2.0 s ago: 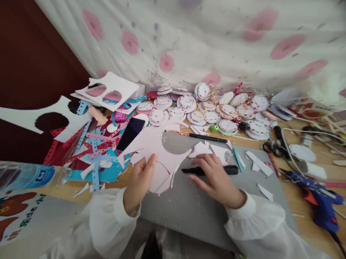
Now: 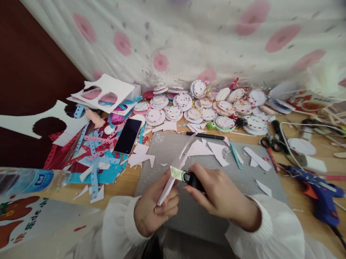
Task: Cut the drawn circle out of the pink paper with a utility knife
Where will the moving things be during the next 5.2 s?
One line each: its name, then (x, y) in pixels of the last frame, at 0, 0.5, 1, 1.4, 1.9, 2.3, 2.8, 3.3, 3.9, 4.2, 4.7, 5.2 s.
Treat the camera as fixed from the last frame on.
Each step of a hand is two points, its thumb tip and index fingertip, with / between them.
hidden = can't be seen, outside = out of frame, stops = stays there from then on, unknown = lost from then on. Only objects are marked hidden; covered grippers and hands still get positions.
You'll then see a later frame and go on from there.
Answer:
black utility knife: (195, 181) (226, 164) (226, 175) (234, 167) (246, 148) (233, 148) (231, 150) (211, 185) (224, 168) (223, 169) stops
pink paper with drawn circle: (169, 186) (170, 170) (171, 159) (170, 155) (175, 156) (165, 151) (179, 158) (177, 159) (181, 166) stops
right hand: (185, 187)/(188, 183) (215, 154)/(217, 160) (214, 159)/(217, 158) (231, 157)/(230, 145) (291, 137)/(217, 136) (247, 140)/(201, 144) (211, 139)/(205, 138) (193, 168)/(189, 158) (198, 156)/(196, 149) (197, 158)/(194, 154) (199, 157)/(195, 153) (198, 160)/(194, 156)

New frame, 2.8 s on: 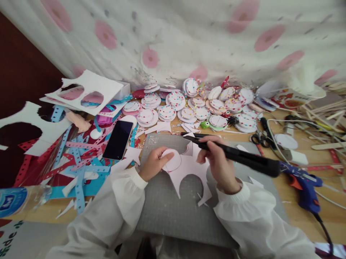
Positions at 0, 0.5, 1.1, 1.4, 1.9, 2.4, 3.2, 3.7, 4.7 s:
black utility knife: (230, 153) (213, 195) (223, 171) (222, 173) (224, 174) (222, 175) (224, 179) (223, 179) (227, 169)
pink paper with drawn circle: (176, 162) (173, 164) (178, 170) (178, 169) stops
left hand: (176, 154)/(175, 155) (171, 166)/(170, 161) (181, 161)/(179, 164) (181, 161)/(179, 163) (181, 160)/(178, 163) (181, 160)/(178, 163) (178, 159)/(177, 164) (176, 156)/(176, 161) (177, 156)/(177, 161)
right hand: (209, 142)/(202, 140) (191, 174)/(188, 165) (195, 159)/(193, 152) (195, 162)/(191, 157) (196, 160)/(192, 156) (195, 163)/(191, 159) (198, 168)/(193, 165) (191, 163)/(189, 161) (193, 156)/(192, 166)

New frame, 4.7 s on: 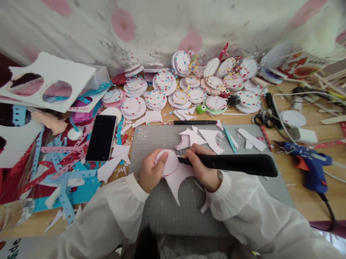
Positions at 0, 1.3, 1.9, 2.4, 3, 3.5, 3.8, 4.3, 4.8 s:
black utility knife: (227, 163) (222, 154) (227, 149) (239, 210) (246, 180) (186, 200) stops
pink paper with drawn circle: (169, 164) (169, 164) (156, 150) (139, 164) (123, 181) (135, 155) (166, 152) (165, 168) (166, 174)
large jagged pink paper offcut: hidden hidden hidden (200, 179) (207, 144) (207, 138) stops
black pen: (196, 122) (196, 122) (196, 122) (196, 122) (195, 113) stops
left hand: (169, 153)/(170, 157) (165, 149)/(167, 152) (154, 147)/(154, 143) (142, 173)/(137, 155) (124, 189)/(120, 170) (136, 162)/(131, 144) (167, 155)/(170, 150) (166, 161)/(171, 167) (166, 171)/(173, 175)
right hand: (187, 151)/(187, 162) (183, 165)/(193, 176) (193, 152)/(194, 164) (204, 190)/(192, 188) (200, 145)/(193, 143) (185, 157)/(179, 150) (179, 157)/(180, 162) (181, 172)/(183, 181) (183, 177)/(183, 185)

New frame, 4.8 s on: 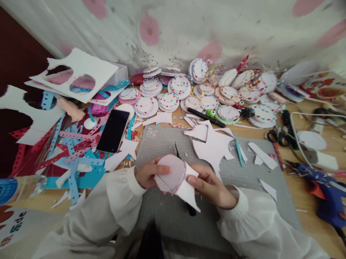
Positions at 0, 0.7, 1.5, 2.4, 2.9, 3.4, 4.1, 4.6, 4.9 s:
black utility knife: (190, 206) (190, 206) (190, 206) (197, 163) (178, 178) (181, 176) (183, 177) (187, 173) (183, 178)
pink paper with drawn circle: (171, 173) (172, 164) (170, 167) (162, 154) (169, 162) (170, 163) (169, 167) (166, 164) (168, 164)
small curved pink paper offcut: hidden (189, 168) (201, 158) (209, 154) stops
left hand: (172, 170)/(178, 176) (175, 171)/(177, 151) (177, 174)/(177, 160) (163, 164)/(173, 152) (184, 189)/(180, 160) (182, 179)/(184, 160) (181, 187)/(180, 163) (182, 187)/(178, 156) (181, 184)/(182, 158)
right hand: (188, 179)/(186, 188) (182, 181)/(181, 153) (205, 165)/(191, 163) (199, 154)/(201, 143) (181, 184)/(171, 167) (178, 183)/(176, 168) (181, 182)/(179, 168) (182, 179)/(180, 167) (178, 186)/(176, 171)

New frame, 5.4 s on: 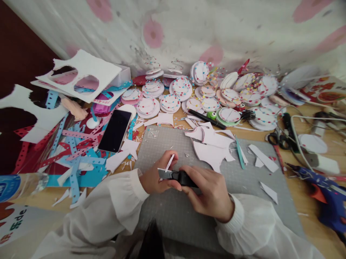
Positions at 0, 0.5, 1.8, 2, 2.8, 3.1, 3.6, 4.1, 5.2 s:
black utility knife: (185, 178) (189, 173) (189, 175) (203, 159) (205, 166) (201, 168) (184, 178) (183, 176) (205, 158)
pink paper with drawn circle: (168, 166) (166, 165) (167, 177) (169, 164) (179, 158) (174, 160) (168, 164) (169, 170) (167, 167)
left hand: (180, 191)/(178, 162) (181, 179)/(176, 159) (179, 178)/(180, 168) (178, 176)/(181, 149) (173, 155)/(174, 147) (171, 151)/(174, 149) (174, 151)/(174, 166) (177, 156)/(175, 173) (175, 154)/(173, 161)
right hand: (179, 186)/(179, 172) (183, 181)/(184, 168) (183, 182)/(183, 170) (197, 162)/(193, 162) (191, 157)/(193, 157) (185, 162)/(186, 163) (177, 186)/(179, 177) (174, 182)/(180, 173) (197, 157)/(202, 163)

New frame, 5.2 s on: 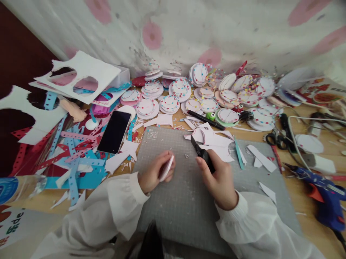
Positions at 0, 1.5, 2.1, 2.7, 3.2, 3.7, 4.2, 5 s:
black utility knife: (205, 158) (202, 168) (206, 168) (201, 171) (208, 168) (191, 177) (206, 160) (207, 162)
pink paper with drawn circle: (167, 168) (179, 169) (179, 167) (175, 168) (168, 164) (167, 166) (167, 171) (169, 157)
left hand: (174, 155)/(173, 162) (174, 162)/(166, 175) (171, 157)/(167, 170) (185, 176)/(187, 165) (173, 159)/(173, 166) (171, 163)/(168, 171) (167, 170)/(169, 178) (173, 153)/(172, 160)
right hand: (197, 157)/(201, 163) (188, 163)/(190, 163) (188, 166)/(188, 166) (186, 165)/(189, 167) (199, 176)/(196, 166) (183, 184)/(190, 179) (197, 161)/(202, 164) (198, 166)/(194, 162)

